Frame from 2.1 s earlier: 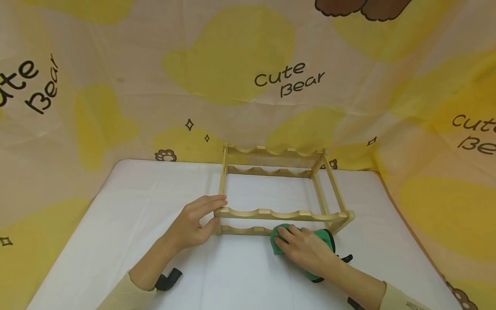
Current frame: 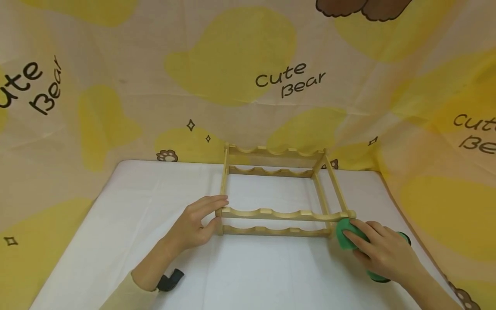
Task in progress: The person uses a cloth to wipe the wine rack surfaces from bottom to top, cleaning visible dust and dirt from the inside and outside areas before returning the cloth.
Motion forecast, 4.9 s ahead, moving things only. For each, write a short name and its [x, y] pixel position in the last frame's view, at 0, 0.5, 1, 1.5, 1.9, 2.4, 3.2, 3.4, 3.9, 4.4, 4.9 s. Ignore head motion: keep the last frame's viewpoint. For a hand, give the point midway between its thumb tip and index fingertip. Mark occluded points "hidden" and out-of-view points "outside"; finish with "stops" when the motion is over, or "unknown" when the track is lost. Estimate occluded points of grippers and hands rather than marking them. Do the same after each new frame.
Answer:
green cloth with black trim: [370, 245] [370, 244] [357, 239] [340, 235] [324, 232] [289, 231] [262, 227] [267, 228] [292, 233] [322, 237] [348, 239]
right hand: [347, 240] [348, 235] [335, 233] [316, 231] [299, 232] [262, 235] [235, 225] [241, 226] [265, 230] [296, 229] [322, 228]

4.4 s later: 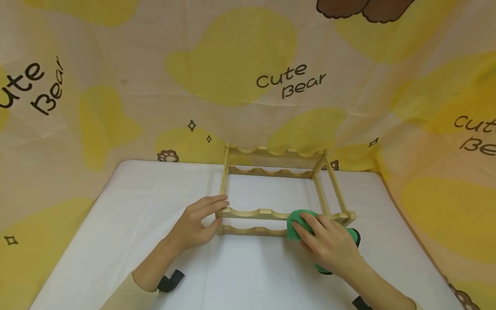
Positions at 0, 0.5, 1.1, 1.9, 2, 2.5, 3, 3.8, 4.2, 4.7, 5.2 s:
wooden wine rack: [280, 191] [280, 191] [280, 191] [279, 193] [279, 195] [282, 204] [283, 206] [290, 205] [289, 206] [291, 208] [294, 212]
green cloth with black trim: [322, 238] [348, 240] [373, 241] [389, 238] [390, 237] [395, 236] stops
left hand: [222, 213] [222, 213] [222, 214] [221, 215] [221, 216] [215, 219] [213, 213] [218, 196] [219, 196] [219, 193] [222, 184]
right hand: [296, 230] [322, 229] [348, 229] [371, 221] [373, 219] [381, 217] [383, 215] [385, 216] stops

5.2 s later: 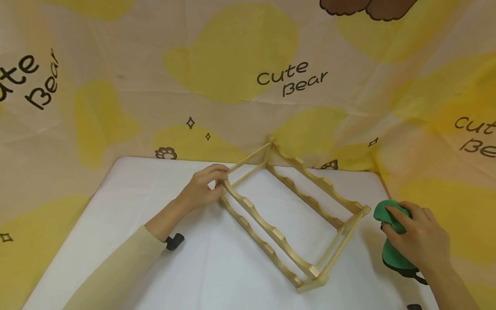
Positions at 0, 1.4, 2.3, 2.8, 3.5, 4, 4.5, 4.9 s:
wooden wine rack: [293, 212] [288, 214] [289, 214] [284, 210] [274, 203] [274, 198] stops
green cloth with black trim: [398, 237] [395, 238] [394, 238] [394, 239] [391, 238] [385, 235] [376, 239] [372, 245]
left hand: [221, 182] [258, 212] [292, 283] [276, 278] [244, 259] [236, 243] stops
right hand: [387, 216] [382, 217] [381, 218] [381, 218] [379, 217] [373, 217] [365, 224] [361, 233]

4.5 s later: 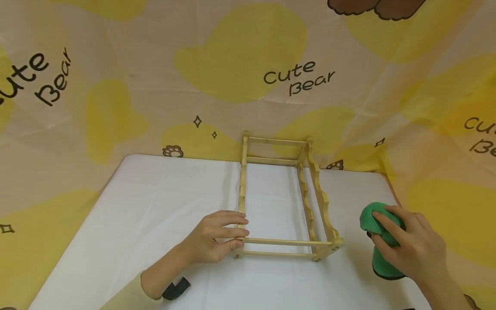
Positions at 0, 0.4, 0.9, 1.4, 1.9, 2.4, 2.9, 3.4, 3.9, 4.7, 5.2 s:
green cloth with black trim: [385, 239] [382, 245] [371, 256] [356, 269] [340, 275] [332, 274] [324, 273] [306, 271] [280, 270] [282, 271] [299, 273]
right hand: [374, 224] [370, 233] [357, 249] [341, 265] [320, 277] [306, 276] [297, 271] [277, 267] [250, 262] [253, 267] [267, 267]

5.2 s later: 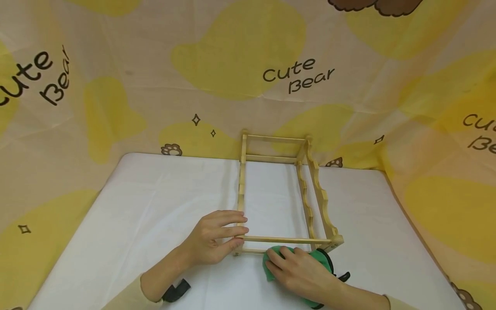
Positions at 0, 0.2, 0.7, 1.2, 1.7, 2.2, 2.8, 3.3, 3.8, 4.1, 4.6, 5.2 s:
green cloth with black trim: [299, 271] [304, 272] [327, 274] [342, 276] [360, 269] [361, 263] [329, 255] [300, 253] [283, 252] [284, 252] [308, 254] [340, 260]
right hand: [268, 266] [274, 268] [296, 270] [313, 275] [334, 270] [334, 262] [299, 257] [271, 255] [253, 254] [255, 254] [279, 254] [311, 258]

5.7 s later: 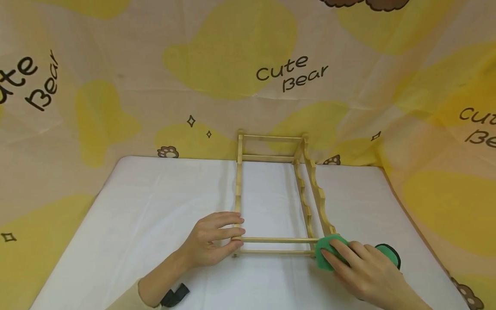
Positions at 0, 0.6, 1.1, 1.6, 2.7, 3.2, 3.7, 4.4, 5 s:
wooden wine rack: [277, 195] [277, 195] [279, 196] [279, 201] [284, 215] [283, 212] [280, 209] [276, 202] [276, 202]
green cloth with black trim: [356, 262] [375, 260] [380, 249] [379, 238] [387, 228] stops
left hand: [240, 240] [242, 240] [241, 242] [237, 244] [220, 231] [217, 208] [214, 200] [210, 182] [239, 224]
right hand: [327, 260] [350, 259] [362, 239] [364, 225] [376, 209] stops

